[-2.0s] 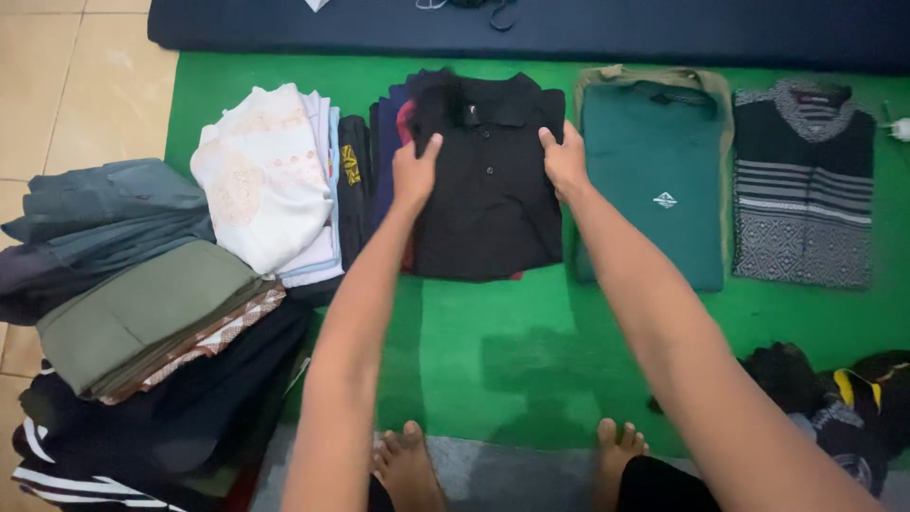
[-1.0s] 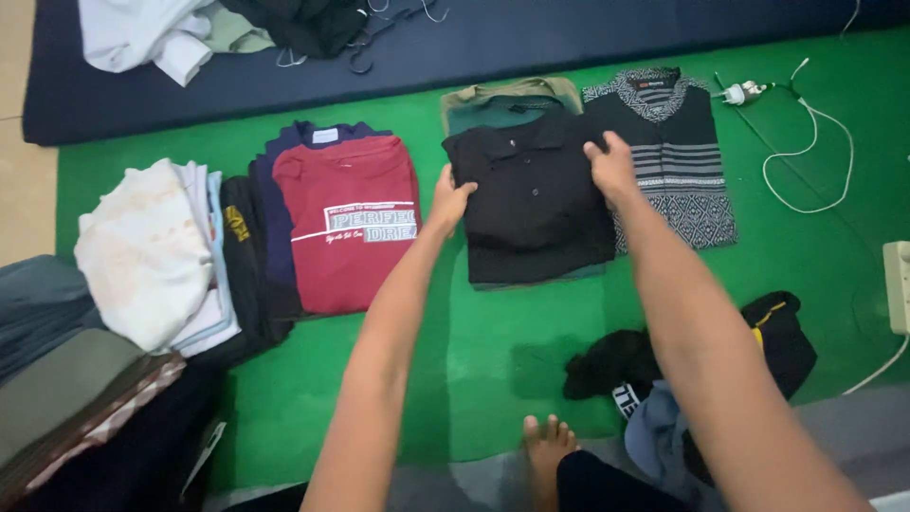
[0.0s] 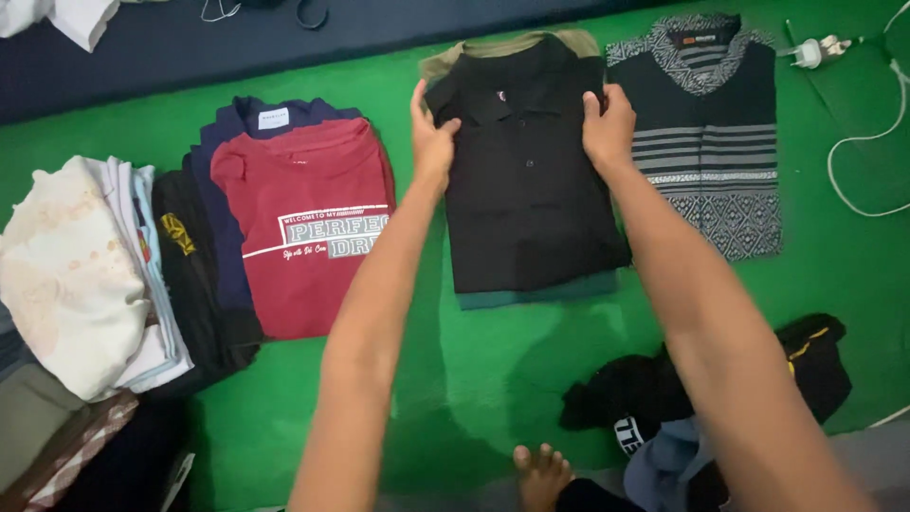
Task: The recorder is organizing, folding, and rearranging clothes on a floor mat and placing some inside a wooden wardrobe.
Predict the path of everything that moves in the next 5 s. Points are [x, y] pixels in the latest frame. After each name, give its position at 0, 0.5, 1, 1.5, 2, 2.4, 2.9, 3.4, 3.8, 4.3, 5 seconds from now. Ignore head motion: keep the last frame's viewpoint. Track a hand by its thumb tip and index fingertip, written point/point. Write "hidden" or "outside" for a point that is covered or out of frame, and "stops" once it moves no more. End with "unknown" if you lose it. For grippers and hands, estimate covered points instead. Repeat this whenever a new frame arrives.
black polo shirt: [529, 171] [511, 182] [510, 169] [511, 204] [485, 215] stops
red printed T-shirt: [306, 228] [306, 228] [306, 228] [306, 228] [306, 228] [306, 228] [306, 228] [306, 228] [299, 174] [344, 143] [351, 152]
left hand: [458, 120]/[422, 77] [443, 133]/[410, 91] [481, 248]/[435, 218] [463, 282]/[448, 278] [423, 313]/[406, 287] [511, 278]/[498, 236] [380, 331]/[371, 295] [250, 327]/[249, 284] [208, 225]/[209, 211] [303, 229]/[314, 232] [309, 188]/[277, 147]
right hand: [589, 92]/[594, 95] [572, 109]/[579, 108] [569, 174]/[592, 182] [583, 278]/[600, 262] [594, 301]/[595, 296] [494, 284]/[503, 235] [502, 279]/[545, 239] [254, 368]/[234, 299] [287, 233]/[283, 199] [325, 185]/[313, 166] [375, 146]/[411, 135]

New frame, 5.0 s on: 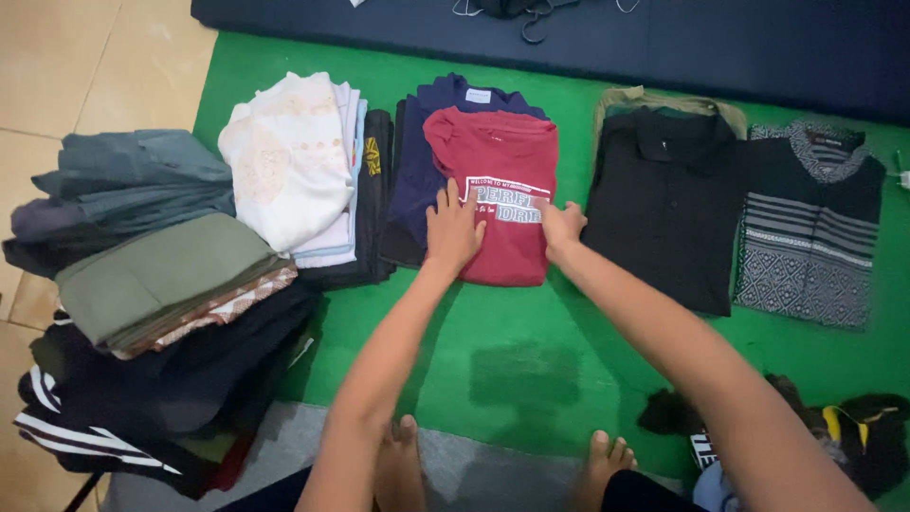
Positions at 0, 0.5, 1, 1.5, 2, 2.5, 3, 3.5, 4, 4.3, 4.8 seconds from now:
red printed T-shirt: [498, 196] [503, 205] [509, 182] [512, 155] [497, 143] [495, 153] [507, 155] [604, 185] [600, 226] [601, 230] [607, 238]
left hand: [483, 226]/[471, 187] [471, 184]/[441, 162] [485, 159]/[463, 138] [481, 133]/[466, 146] [455, 119]/[447, 111] [455, 121]/[447, 98] [472, 143]/[471, 137] [557, 157]/[556, 140] [568, 225]/[547, 219] [548, 187]/[531, 181] [554, 183]/[542, 163]
right hand: [536, 200]/[566, 195] [530, 175]/[546, 174] [543, 137]/[546, 124] [535, 130]/[543, 134] [539, 117]/[562, 107] [534, 98]/[537, 85] [551, 135]/[553, 128] [657, 153]/[648, 143] [645, 234]/[653, 246] [654, 223]/[661, 230] [677, 198]/[680, 193]

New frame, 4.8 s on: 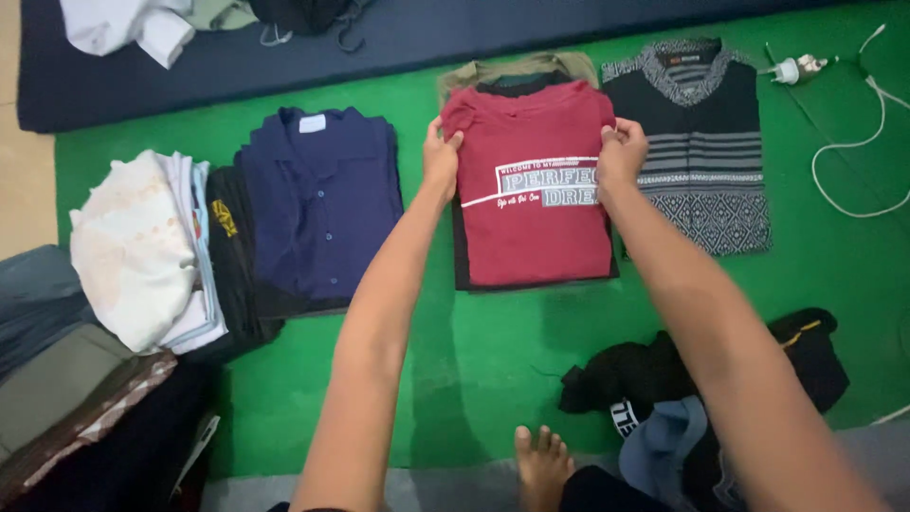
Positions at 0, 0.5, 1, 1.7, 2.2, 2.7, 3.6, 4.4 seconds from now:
red printed T-shirt: [532, 185] [534, 161] stops
navy button-up shirt: [323, 205] [323, 205] [323, 205] [328, 174] [337, 135] [324, 130] [336, 123] [340, 109]
left hand: [465, 132]/[451, 112] [551, 209]/[542, 169] [492, 243]/[472, 194] [278, 224]/[275, 231] [266, 206]/[254, 199] [328, 233]/[320, 193] [277, 155]/[243, 131] [299, 106]/[300, 96]
right hand: [604, 127]/[607, 120] [549, 197]/[565, 164] [536, 205]/[563, 170] [403, 196]/[420, 181] [409, 189]/[434, 175] [399, 183]/[409, 187] [388, 131]/[408, 136] [371, 93]/[372, 94]

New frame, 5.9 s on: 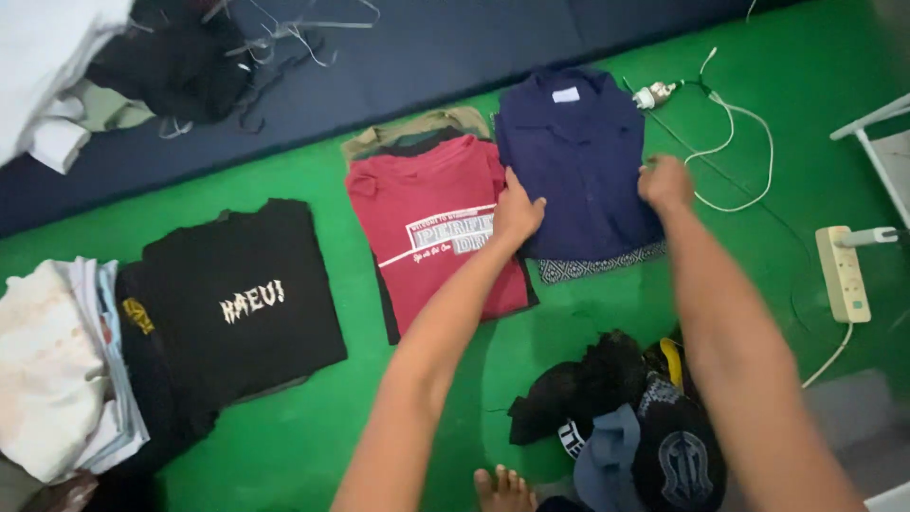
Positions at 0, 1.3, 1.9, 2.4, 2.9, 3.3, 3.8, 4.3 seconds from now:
navy button-up shirt: [576, 164] [534, 127] stops
black T-shirt with white lettering: [245, 302] [245, 302] [245, 302] [245, 302] [245, 302] [245, 302] [186, 226] [235, 214]
left hand: [540, 196]/[503, 160] [579, 196]/[574, 159] [447, 227]/[447, 213] [181, 319]/[140, 293] [219, 315]/[163, 265] [190, 291]/[180, 268] [169, 318]/[158, 298] [169, 275]/[207, 252]
right hand: [642, 169]/[649, 160] [577, 170]/[591, 136] [502, 145]/[520, 103] [195, 234]/[191, 177] [214, 303]/[207, 251] [239, 298]/[216, 268] [236, 275]/[234, 262] [256, 279]/[265, 265]

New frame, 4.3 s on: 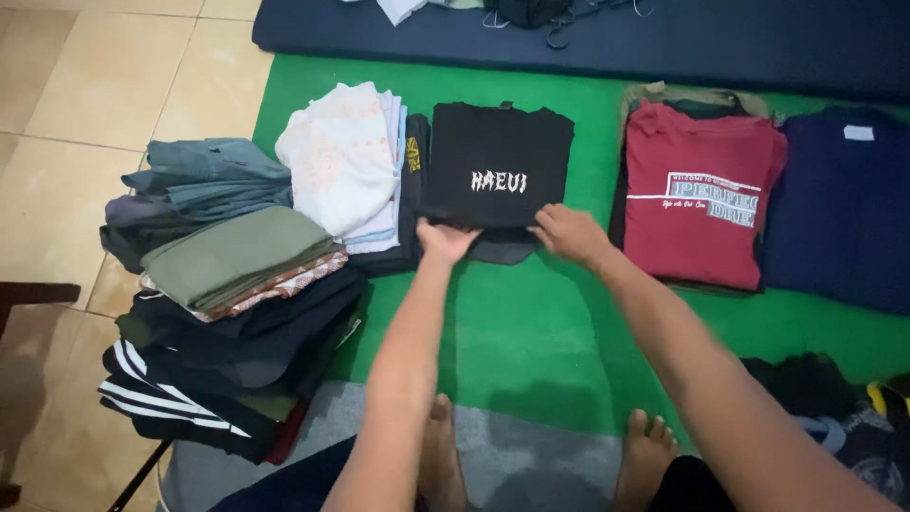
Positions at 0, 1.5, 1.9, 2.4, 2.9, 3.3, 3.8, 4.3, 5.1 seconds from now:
black T-shirt with white lettering: [498, 174] [526, 188] [618, 213] [640, 234] [626, 224] [623, 177] stops
left hand: [434, 205]/[460, 198] [474, 159]/[468, 135] [563, 189]/[552, 164] [588, 229]/[566, 213] [572, 250]/[552, 238] [632, 209]/[613, 171] [631, 167]/[609, 133] [630, 196]/[598, 165] [397, 225]/[357, 206]
right hand: [530, 231]/[541, 221] [584, 155]/[593, 146] [692, 172]/[702, 171] [725, 207]/[743, 197] [718, 221]/[740, 214] [647, 200]/[679, 163] [656, 159]/[689, 125] [664, 189]/[687, 159] [471, 229]/[480, 210]

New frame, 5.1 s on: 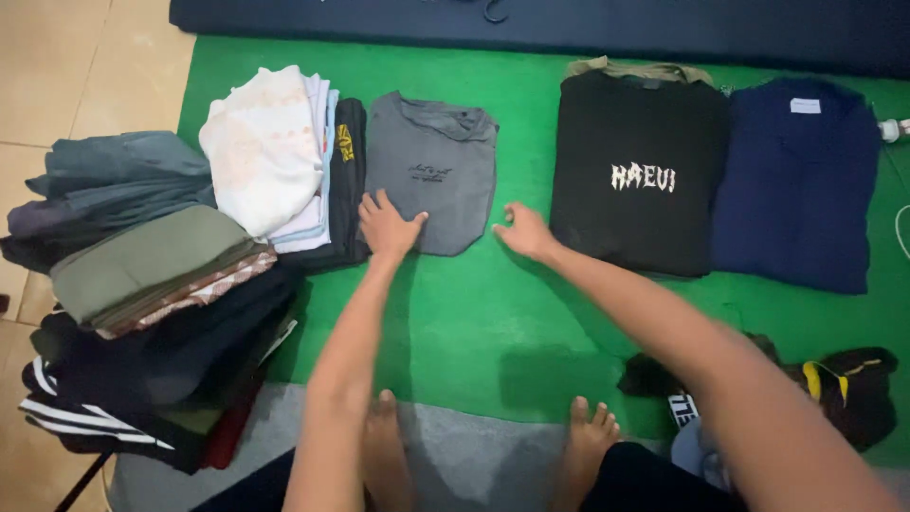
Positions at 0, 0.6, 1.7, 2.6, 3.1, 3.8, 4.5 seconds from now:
black T-shirt with white lettering: [637, 174] [637, 174] [637, 174] [637, 174] [637, 174] [637, 174] [570, 237]
gray T-shirt with script: [431, 174] [444, 159] [534, 145] [661, 224] [654, 250] [657, 257] [673, 316]
olive green shirt: [640, 70] [640, 70] [640, 70] [640, 70] [640, 70] [640, 70] [684, 216]
left hand: [420, 212]/[380, 188] [410, 178]/[378, 156] [484, 120]/[487, 103] [596, 263]/[602, 232] [592, 289]/[580, 258] [625, 269]/[589, 282] [643, 333]/[588, 329]
right hand: [496, 226]/[505, 207] [487, 176]/[505, 180] [599, 137]/[589, 105] [741, 276]/[739, 251] [716, 291]/[728, 286] [708, 267]/[731, 289] [724, 340]/[751, 341]

